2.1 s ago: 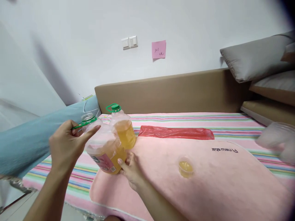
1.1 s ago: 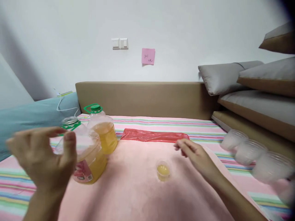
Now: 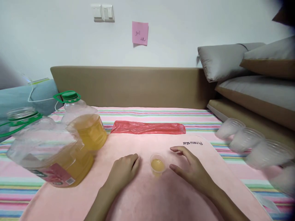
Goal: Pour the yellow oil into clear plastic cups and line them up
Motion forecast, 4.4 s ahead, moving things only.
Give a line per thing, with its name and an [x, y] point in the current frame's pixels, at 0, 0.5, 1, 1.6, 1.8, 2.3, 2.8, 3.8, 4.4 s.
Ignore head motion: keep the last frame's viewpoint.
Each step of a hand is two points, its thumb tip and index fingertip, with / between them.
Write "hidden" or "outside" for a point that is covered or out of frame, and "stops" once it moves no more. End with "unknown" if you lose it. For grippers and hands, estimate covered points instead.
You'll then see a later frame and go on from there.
clear plastic cup with yellow oil: [158, 165] [158, 165] [158, 165] [159, 165] [161, 163] [190, 139] [203, 136] [204, 138] [204, 138]
right hand: [171, 163]/[173, 152] [159, 177]/[164, 148] [158, 176]/[162, 149] [159, 173]/[162, 149] [160, 169]/[164, 146] [187, 138]/[199, 124] [201, 133]/[215, 124] [201, 135]/[215, 126] [200, 136]/[215, 127]

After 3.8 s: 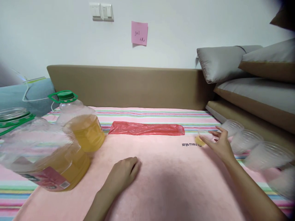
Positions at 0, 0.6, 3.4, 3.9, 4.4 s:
left hand: [140, 161]/[135, 172] [140, 162]/[135, 173] [161, 195]/[165, 199] [161, 194]/[164, 198] [160, 186]/[163, 182]

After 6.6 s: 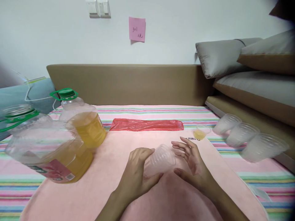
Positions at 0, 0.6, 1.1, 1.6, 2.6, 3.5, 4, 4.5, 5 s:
stack of clear plastic cups: [159, 162] [161, 168] [161, 162] [153, 156] [162, 170] [156, 167] [134, 146] [133, 145] [138, 145]
empty clear plastic cup: hidden hidden hidden hidden hidden [182, 152] [169, 159] [162, 163] [158, 163]
left hand: [159, 172]/[154, 152] [163, 180]/[161, 160] [163, 175]/[147, 147] [153, 159]/[139, 144] [162, 184]/[161, 158] [159, 180]/[158, 156] [139, 152]/[118, 137] [138, 150]/[115, 138] [141, 155]/[119, 138]
right hand: [174, 168]/[182, 139] [173, 173]/[179, 141] [179, 172]/[180, 139] [178, 137]/[176, 123] [175, 176]/[175, 141] [190, 161]/[194, 129] [171, 166]/[177, 135] [162, 173]/[164, 141] [159, 174]/[167, 138]

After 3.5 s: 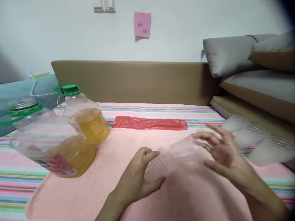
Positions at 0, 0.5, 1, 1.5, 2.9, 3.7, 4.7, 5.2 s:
stack of clear plastic cups: [159, 166] [137, 144] [135, 143] [141, 144] hidden hidden hidden hidden
empty clear plastic cup: [187, 152] [172, 159] [165, 162] [160, 163] stops
left hand: [162, 179]/[162, 155] [141, 150]/[121, 134] [141, 148]/[118, 135] [144, 153]/[122, 136] [128, 143]/[135, 152] [127, 141]/[132, 142] [128, 141]/[132, 148] [128, 141]/[132, 149]
right hand: [195, 162]/[200, 129] [175, 166]/[182, 135] [165, 173]/[168, 140] [162, 173]/[171, 138] unknown

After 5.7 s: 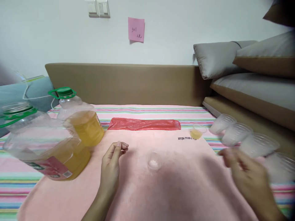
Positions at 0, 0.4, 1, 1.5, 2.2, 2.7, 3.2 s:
left hand: [121, 141]/[125, 149] [127, 154]/[123, 170] [124, 159]/[126, 163] [125, 159]/[125, 166] [60, 153]/[59, 154] unknown
right hand: [225, 153]/[222, 160] [184, 164]/[192, 178] [182, 165]/[191, 177] [181, 166]/[190, 177] [181, 167]/[188, 178] [181, 167]/[188, 176] [181, 166]/[190, 175]

